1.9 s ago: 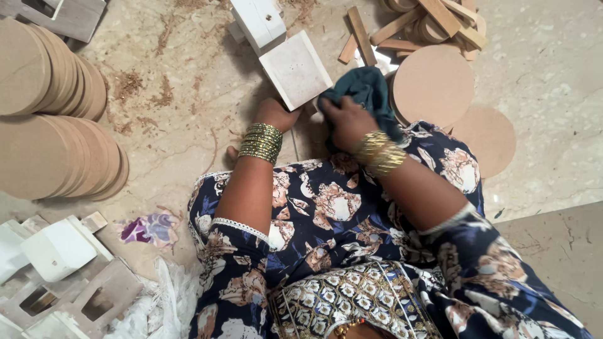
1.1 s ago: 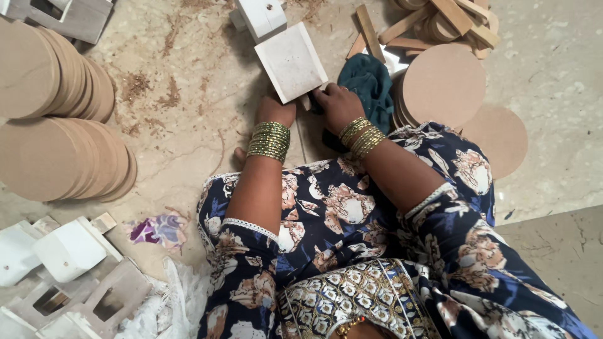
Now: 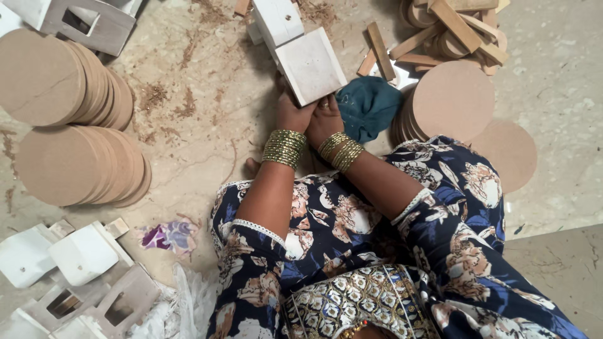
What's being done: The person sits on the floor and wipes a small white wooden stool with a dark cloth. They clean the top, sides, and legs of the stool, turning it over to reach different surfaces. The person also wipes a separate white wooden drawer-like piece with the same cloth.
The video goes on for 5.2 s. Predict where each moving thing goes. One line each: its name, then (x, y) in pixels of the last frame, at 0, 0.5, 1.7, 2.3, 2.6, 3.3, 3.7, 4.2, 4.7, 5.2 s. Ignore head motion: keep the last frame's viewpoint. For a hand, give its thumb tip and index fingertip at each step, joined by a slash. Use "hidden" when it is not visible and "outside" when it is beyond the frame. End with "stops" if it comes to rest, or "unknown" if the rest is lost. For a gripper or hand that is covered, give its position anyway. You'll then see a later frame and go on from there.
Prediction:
white wooden toy-like structure with square top: (299, 53) (297, 50) (297, 52) (298, 48) (300, 47) (297, 45) (295, 44) (294, 44) (292, 45) (285, 42)
left hand: (321, 92)/(305, 77) (326, 91)/(310, 77) (312, 82)/(303, 86) (315, 75)/(301, 82) (318, 75)/(303, 82) (313, 74)/(300, 80) (311, 72)/(297, 77) (308, 73)/(297, 79) (308, 73)/(295, 79) (303, 71)/(286, 77)
right hand: (298, 117)/(296, 92) (300, 116)/(299, 92) (309, 113)/(304, 100) (305, 117)/(307, 98) (325, 134)/(324, 130) (314, 113)/(311, 103) (305, 111)/(307, 95) (335, 119)/(324, 96) (324, 107)/(318, 94) (317, 108)/(315, 89)

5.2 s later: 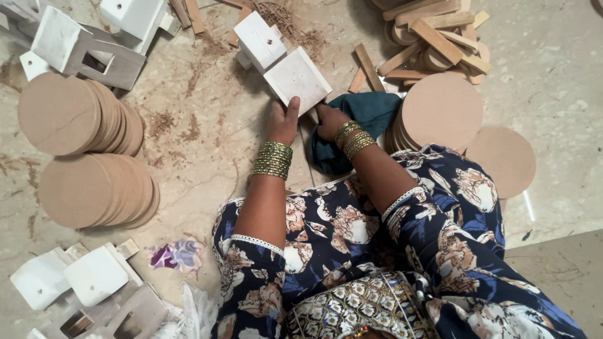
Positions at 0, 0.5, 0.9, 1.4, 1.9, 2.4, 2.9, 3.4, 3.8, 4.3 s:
white wooden toy-like structure with square top: (283, 68) (294, 70) (302, 74) (298, 76) (300, 77) (291, 78) stops
dark teal cloth: (363, 116) (372, 125) (369, 121) (370, 131) (353, 139) (342, 149) (336, 146) (309, 163) stops
left hand: (300, 93)/(286, 100) (313, 98)/(300, 106) (323, 100)/(311, 106) (318, 103)/(305, 109) (319, 104)/(308, 113) (309, 106)/(298, 113) (303, 105)/(293, 107) (308, 106)/(296, 109) stops
right hand: (317, 126)/(314, 109) (341, 141)/(333, 114) (325, 139)/(324, 129) (333, 155)/(321, 132) (320, 134)/(323, 106) (303, 144)/(302, 121) (298, 142)/(294, 111) (300, 147)/(300, 114) (302, 147)/(307, 126) (301, 141)/(300, 118)

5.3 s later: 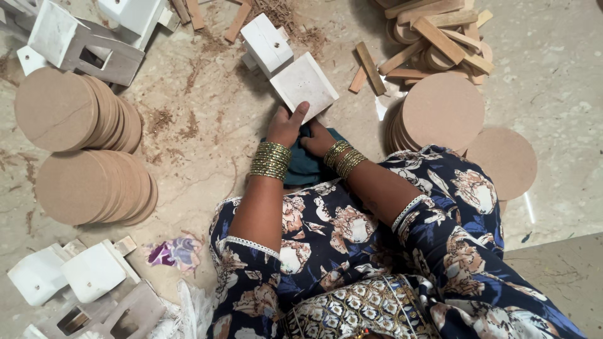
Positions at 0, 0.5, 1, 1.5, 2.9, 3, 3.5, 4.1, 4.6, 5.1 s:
dark teal cloth: (303, 160) (306, 163) (315, 156) (329, 146) (321, 150) (319, 152) (316, 158) (318, 154) (330, 97) (339, 118)
left hand: (309, 102)/(296, 111) (311, 101)/(299, 110) (315, 104)/(268, 86) (312, 103)/(266, 76) (312, 106)/(269, 76) (311, 105)/(269, 76) (310, 106)/(267, 78) (311, 107)/(268, 77) (318, 114)/(265, 78) (320, 119)/(268, 76)
right hand: (297, 140)/(296, 107) (305, 143)/(305, 116) (317, 135)/(314, 111) (349, 132)/(344, 112) (335, 132)/(326, 116) (334, 135)/(328, 114) (326, 128)/(321, 117) (337, 144)/(328, 128) (323, 123)/(315, 90) (335, 124)/(345, 88)

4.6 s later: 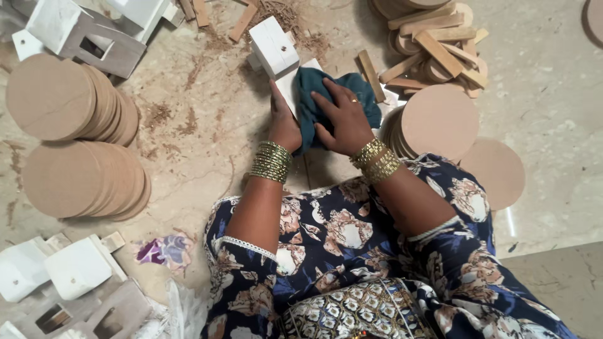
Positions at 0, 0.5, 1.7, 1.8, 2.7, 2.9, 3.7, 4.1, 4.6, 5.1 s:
white wooden toy-like structure with square top: (288, 75) (296, 74) (297, 75) (298, 75) (292, 72) (288, 72) (265, 75) (268, 82) (290, 88) (294, 89)
dark teal cloth: (330, 102) (336, 123) (343, 140) (346, 138) (344, 109) (317, 101) (307, 113) (322, 120) (338, 134) (316, 156)
left hand: (316, 118)/(266, 79) (318, 123)/(269, 77) (328, 121)/(271, 82) (327, 113)/(270, 86) (302, 100)/(281, 85) (301, 107)/(298, 102) (279, 100)/(232, 85) (284, 118)/(232, 84) (290, 128)/(250, 85) (293, 124)/(255, 79)
right hand: (321, 127)/(315, 93) (332, 129)/(343, 94) (319, 132)/(320, 125) (320, 129)/(320, 123) (357, 113)/(346, 86) (328, 121)/(319, 93) (319, 132)/(310, 95) (310, 143)/(303, 121) (302, 142)/(299, 124) (312, 153)/(298, 133)

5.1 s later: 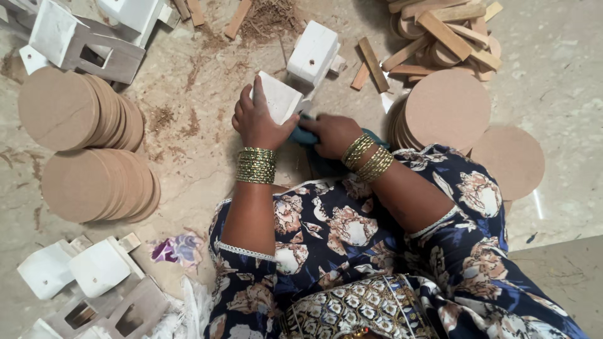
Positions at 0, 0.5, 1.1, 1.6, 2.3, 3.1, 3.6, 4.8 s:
white wooden toy-like structure with square top: (296, 83) (299, 84) (306, 92) (309, 87) (309, 89) stops
dark teal cloth: (322, 149) (329, 158) (328, 129) (317, 121) (358, 109) (352, 114) (341, 133) (347, 121)
left hand: (296, 119)/(255, 75) (294, 122)/(262, 73) (302, 128)/(266, 74) (298, 128)/(261, 79) (318, 106)/(274, 71) (312, 107)/(272, 71) stops
right hand: (319, 146)/(304, 126) (329, 147)/(313, 130) (325, 136)/(322, 120) (330, 126)/(320, 102) (382, 92)/(389, 62) (374, 94)/(370, 72) (354, 113)/(342, 97) (363, 90)/(364, 83)

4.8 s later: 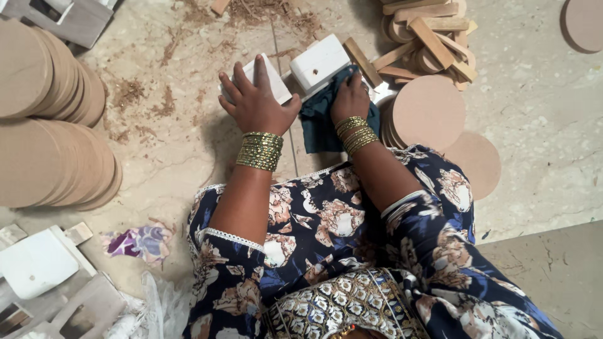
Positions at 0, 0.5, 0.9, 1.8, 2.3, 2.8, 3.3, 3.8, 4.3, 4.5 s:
white wooden toy-like structure with square top: (291, 82) (292, 81) (293, 81) (290, 82) (276, 86) (275, 93) (269, 82) (270, 76) (279, 77) (277, 76)
dark teal cloth: (325, 117) (327, 115) (325, 118) (328, 115) (318, 135) (329, 91) (341, 114) (347, 121) (341, 118) (337, 116)
left hand: (294, 98)/(258, 55) (294, 98)/(259, 54) (296, 98)/(263, 55) (291, 98)/(259, 54) (272, 103)/(254, 55) (258, 92)/(267, 56) (298, 107)/(246, 86) (294, 124)/(272, 88) (302, 153)/(278, 89) (298, 151)/(278, 85)
right hand: (343, 88)/(344, 81) (347, 98)/(346, 76) (336, 99)/(335, 90) (351, 93)/(350, 68) (340, 113)/(328, 104) (321, 103)/(322, 84) (337, 100)/(338, 81) (316, 135)/(312, 130) (312, 117)/(306, 103) (303, 135)/(304, 118)

